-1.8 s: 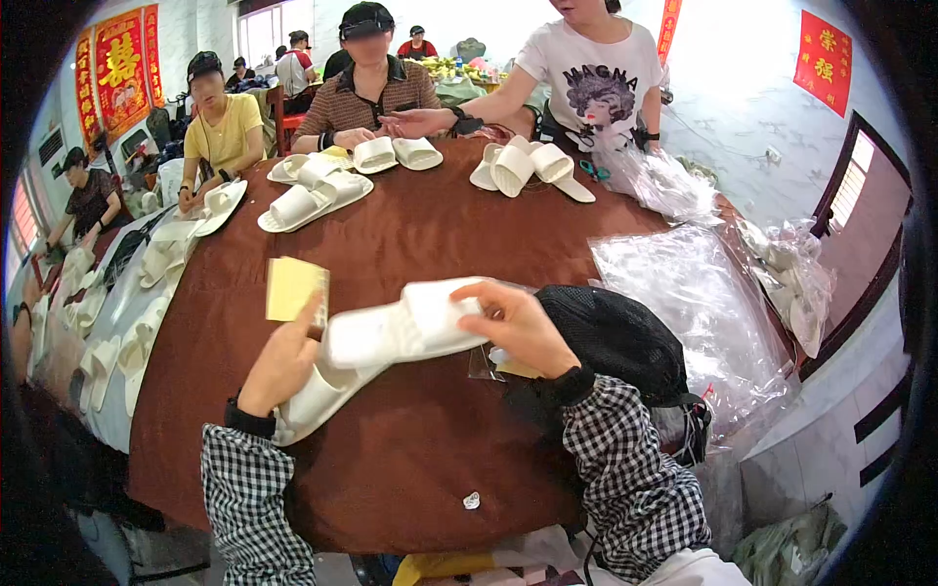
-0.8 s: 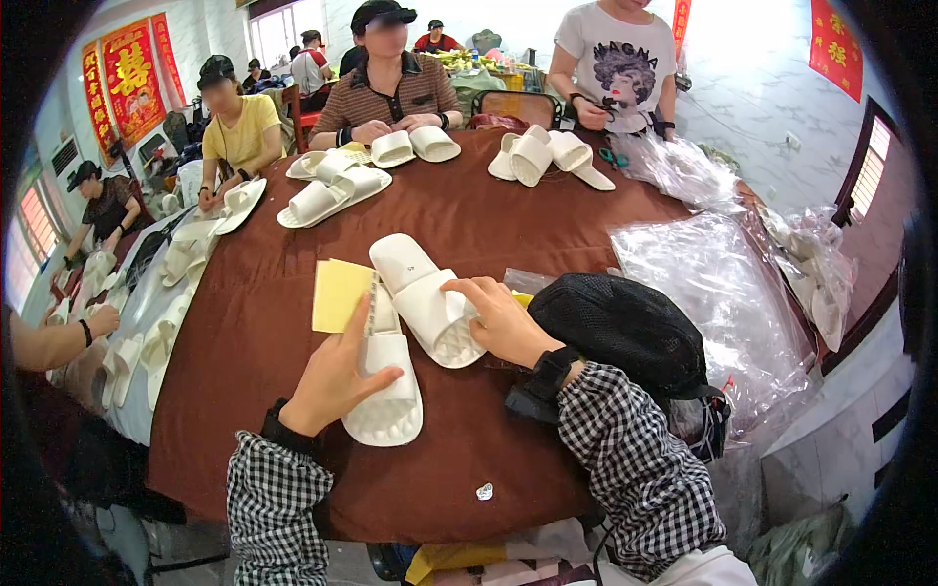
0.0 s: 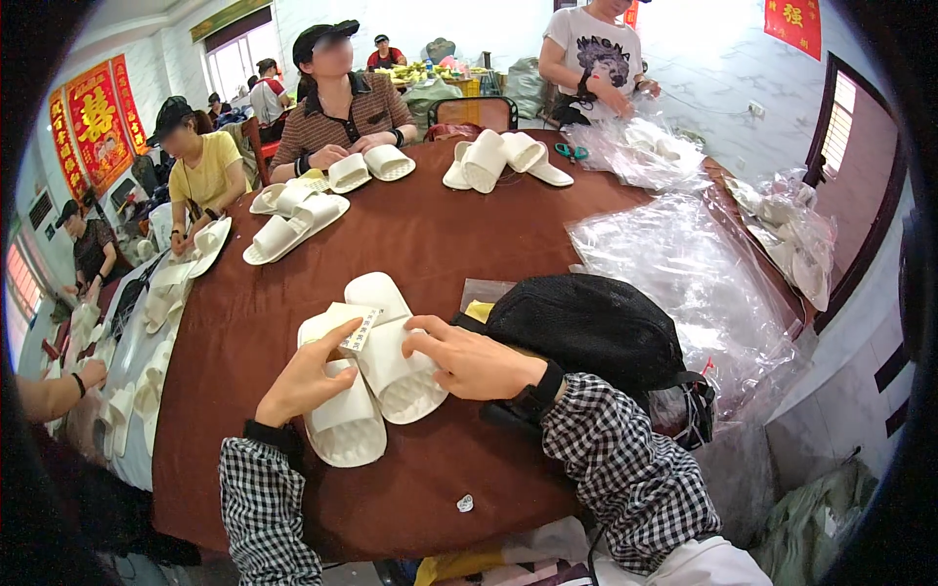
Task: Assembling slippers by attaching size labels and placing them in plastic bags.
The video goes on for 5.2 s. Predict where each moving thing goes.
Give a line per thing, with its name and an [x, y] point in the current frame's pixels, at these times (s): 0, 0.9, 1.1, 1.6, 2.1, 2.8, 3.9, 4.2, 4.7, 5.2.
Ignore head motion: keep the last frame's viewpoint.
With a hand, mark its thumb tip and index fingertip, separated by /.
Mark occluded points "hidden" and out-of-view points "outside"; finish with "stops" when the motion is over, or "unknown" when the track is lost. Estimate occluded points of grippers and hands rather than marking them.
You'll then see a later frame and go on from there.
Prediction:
white slipper: [342, 398] [324, 349] [336, 378] [297, 368] [317, 379] [356, 388] [366, 384] stops
white slipper: [396, 349] [396, 357] [395, 346] [375, 352] [439, 395] [438, 378] [430, 371] stops
yellow size sticker sheet: [350, 325] [316, 349] [274, 334] [232, 335] [255, 351] [286, 359] stops
small size sticker: hidden hidden hidden hidden [472, 439] [468, 400] [465, 440] [464, 452] [471, 507] [471, 507]
left hand: [355, 373]/[360, 317] [351, 386]/[334, 341] [313, 364]/[289, 320] [259, 364]/[245, 320] [281, 369]/[267, 335] [326, 393]/[308, 348] [335, 392]/[316, 348] [329, 391]/[311, 348] [332, 389]/[314, 346] [342, 383]/[317, 349]
right hand: [443, 374]/[410, 350] [429, 397]/[420, 381] [432, 361]/[435, 343] [402, 358]/[394, 315] [415, 341]/[420, 321] [457, 335]/[431, 310] [471, 378]/[474, 374] [467, 448]/[467, 439] [468, 500]/[466, 492] [471, 503]/[459, 488]

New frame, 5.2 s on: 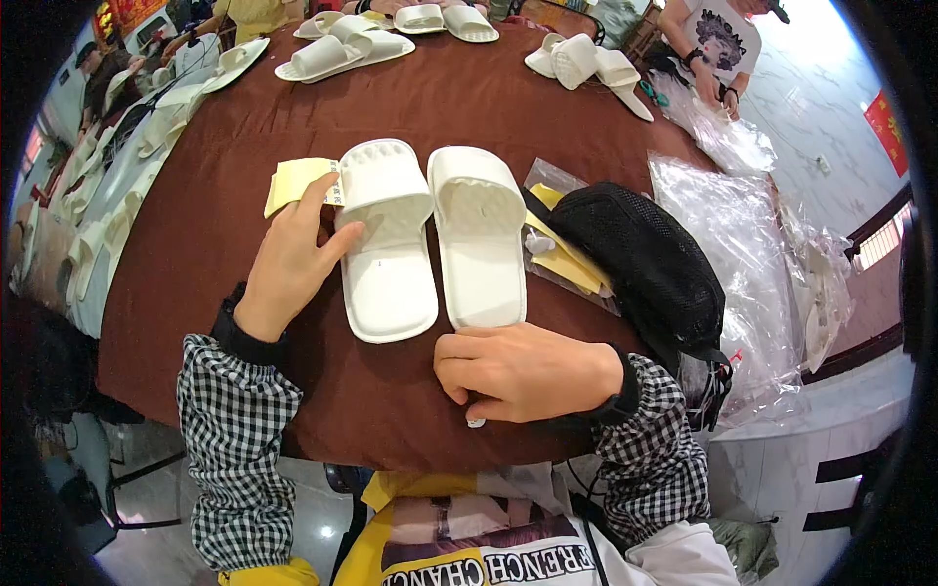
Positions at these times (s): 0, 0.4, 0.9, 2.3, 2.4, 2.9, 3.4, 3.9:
yellow size sticker sheet: [302, 185] [333, 152] [481, 204] [453, 228] [454, 228] [450, 226] [408, 178] [410, 179]
small size sticker: hidden hidden [527, 218] [497, 233] [497, 233] [495, 240] [494, 241] [484, 253]
left hand: [356, 229]/[336, 181] [350, 202]/[364, 164] [464, 239]/[480, 179] [439, 235]/[445, 220] [439, 236]/[446, 220] [436, 235]/[443, 219] [400, 191]/[406, 172] [399, 193]/[406, 175]
right hand: [476, 416]/[468, 395] [465, 301]/[460, 285] [505, 227]/[507, 182] [501, 241]/[514, 225] [501, 241]/[511, 226] [500, 244]/[515, 233] [498, 240]/[502, 236] [489, 245]/[495, 243]

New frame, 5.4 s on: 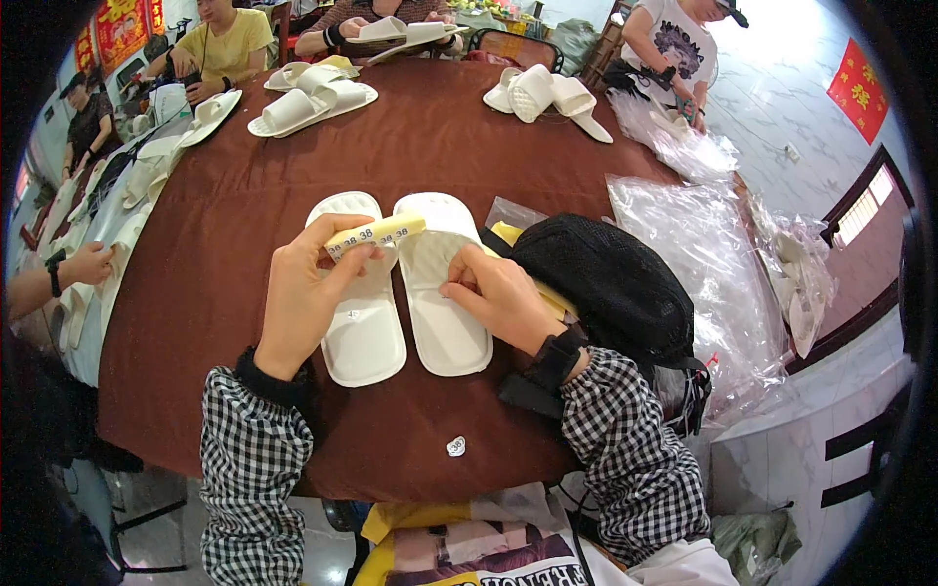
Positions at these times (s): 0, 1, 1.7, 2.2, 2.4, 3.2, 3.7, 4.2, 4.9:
white slipper: [359, 293] [359, 293] [359, 293] [357, 290] [351, 288] [330, 280] [356, 265] [368, 271] [393, 288]
white slipper: [443, 284] [443, 284] [443, 284] [443, 284] [443, 284] [446, 324] [469, 240] [481, 207] [447, 254]
yellow size sticker sheet: [375, 233] [311, 189] [312, 196] [318, 207] [310, 208] [277, 212] [304, 222] [317, 199] [356, 206]
small size sticker: [443, 293] [440, 302] [450, 298] [450, 298] [450, 298] [447, 350] [463, 247] [473, 209] hidden
left hand: [366, 246]/[374, 227] [328, 226]/[311, 172] [333, 244]/[312, 188] [341, 250]/[310, 192] unknown
right hand: [446, 293]/[460, 277] [486, 323]/[452, 303] [487, 286]/[455, 268] [546, 212]/[480, 213] [534, 211]/[473, 217] [441, 281]/[445, 241] [510, 196]/[531, 171] [524, 183]/[557, 163] [468, 234]/[486, 223]

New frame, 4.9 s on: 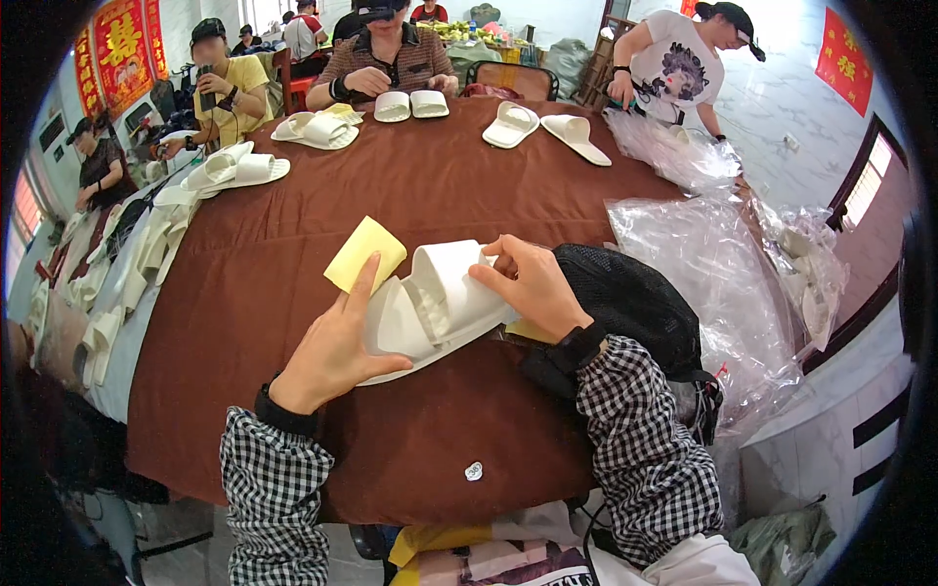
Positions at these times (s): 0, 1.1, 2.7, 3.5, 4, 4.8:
white slipper: [403, 330] [367, 293] hidden hidden hidden hidden
white slipper: [454, 293] [375, 263] hidden hidden hidden hidden
yellow size sticker sheet: [366, 255] [432, 276] hidden [210, 263] [196, 273] [191, 279]
clear plastic bag: [803, 278] [803, 278] [803, 278] [803, 278] [800, 263] [825, 275]
left hand: [404, 365]/[373, 252] [444, 358]/[447, 284] unknown
right hand: [472, 273]/[490, 261] [458, 280]/[450, 272] [854, 380]/[845, 372] [802, 337]/[806, 327] [792, 306]/[798, 301] [876, 266]/[873, 277]

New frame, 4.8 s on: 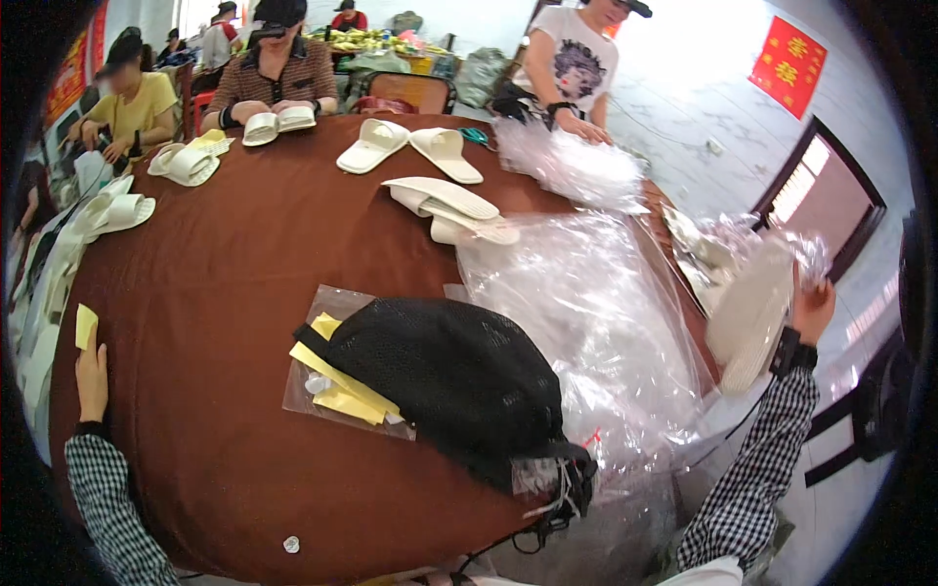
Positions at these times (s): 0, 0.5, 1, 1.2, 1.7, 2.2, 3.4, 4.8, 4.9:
yellow size sticker sheet: [86, 327] [111, 317] [167, 308] [294, 332] [608, 368] [558, 343] [544, 309] hidden hidden
clear plastic bag: [759, 300] [624, 331] [606, 353] [615, 349] [640, 360] [651, 369] [673, 395] [634, 338] [643, 340]
white slipper: [750, 315] [616, 333] [585, 355] [603, 358] [623, 384] [624, 377] [698, 435] [633, 405] [644, 405]
white slipper: hidden [645, 313] [636, 340] [648, 334] [661, 347] [668, 352] [735, 362] [657, 326] [666, 327]
left hand: [98, 345]/[91, 321] [123, 348]/[116, 316] [181, 355]/[181, 317] [306, 399]/[319, 355] [596, 444]/[617, 380] [556, 413]/[571, 364] [545, 366]/[555, 330] [572, 284]/[575, 279] [586, 289]/[580, 284]
right hand: [826, 279]/[822, 291] [717, 325]/[714, 341] [664, 433]/[688, 382] [703, 420]/[704, 408] [761, 406]/[760, 379] [724, 427]/[736, 398] [734, 421]/[725, 400] [667, 378]/[661, 360] [673, 383]/[668, 364]

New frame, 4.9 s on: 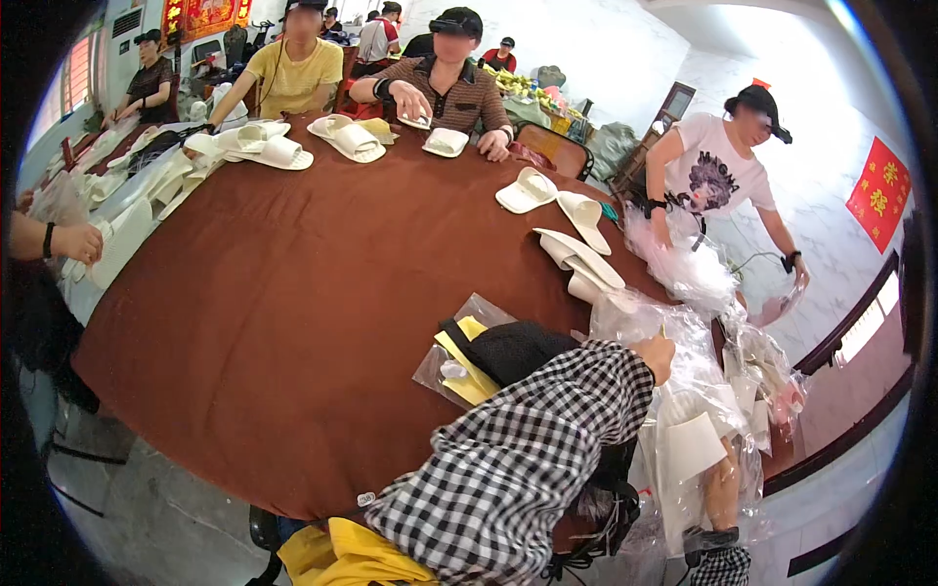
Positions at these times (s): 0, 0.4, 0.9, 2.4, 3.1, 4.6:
yellow size sticker sheet: hidden [656, 335] hidden [512, 218] [363, 199] [641, 450]
clear plastic bag: [695, 422] [688, 403] [685, 429] [658, 371] [658, 371] [699, 391]
white slipper: [683, 472] [678, 438] [681, 497] [788, 412] [316, 382] [316, 382]
white slipper: [717, 413] [712, 392] [716, 449] [804, 431] [400, 362] [400, 362]
left hand: [663, 367]/[659, 362] [667, 363]/[655, 360] [660, 363]/[651, 358] [546, 235]/[549, 229] [367, 232]/[379, 200] [608, 464]/[649, 464]
right hand: [709, 461]/[709, 446] [704, 433]/[705, 422] [709, 500]/[711, 486] [786, 462]/[811, 422] [642, 426]/[649, 387] [615, 432]/[625, 385]

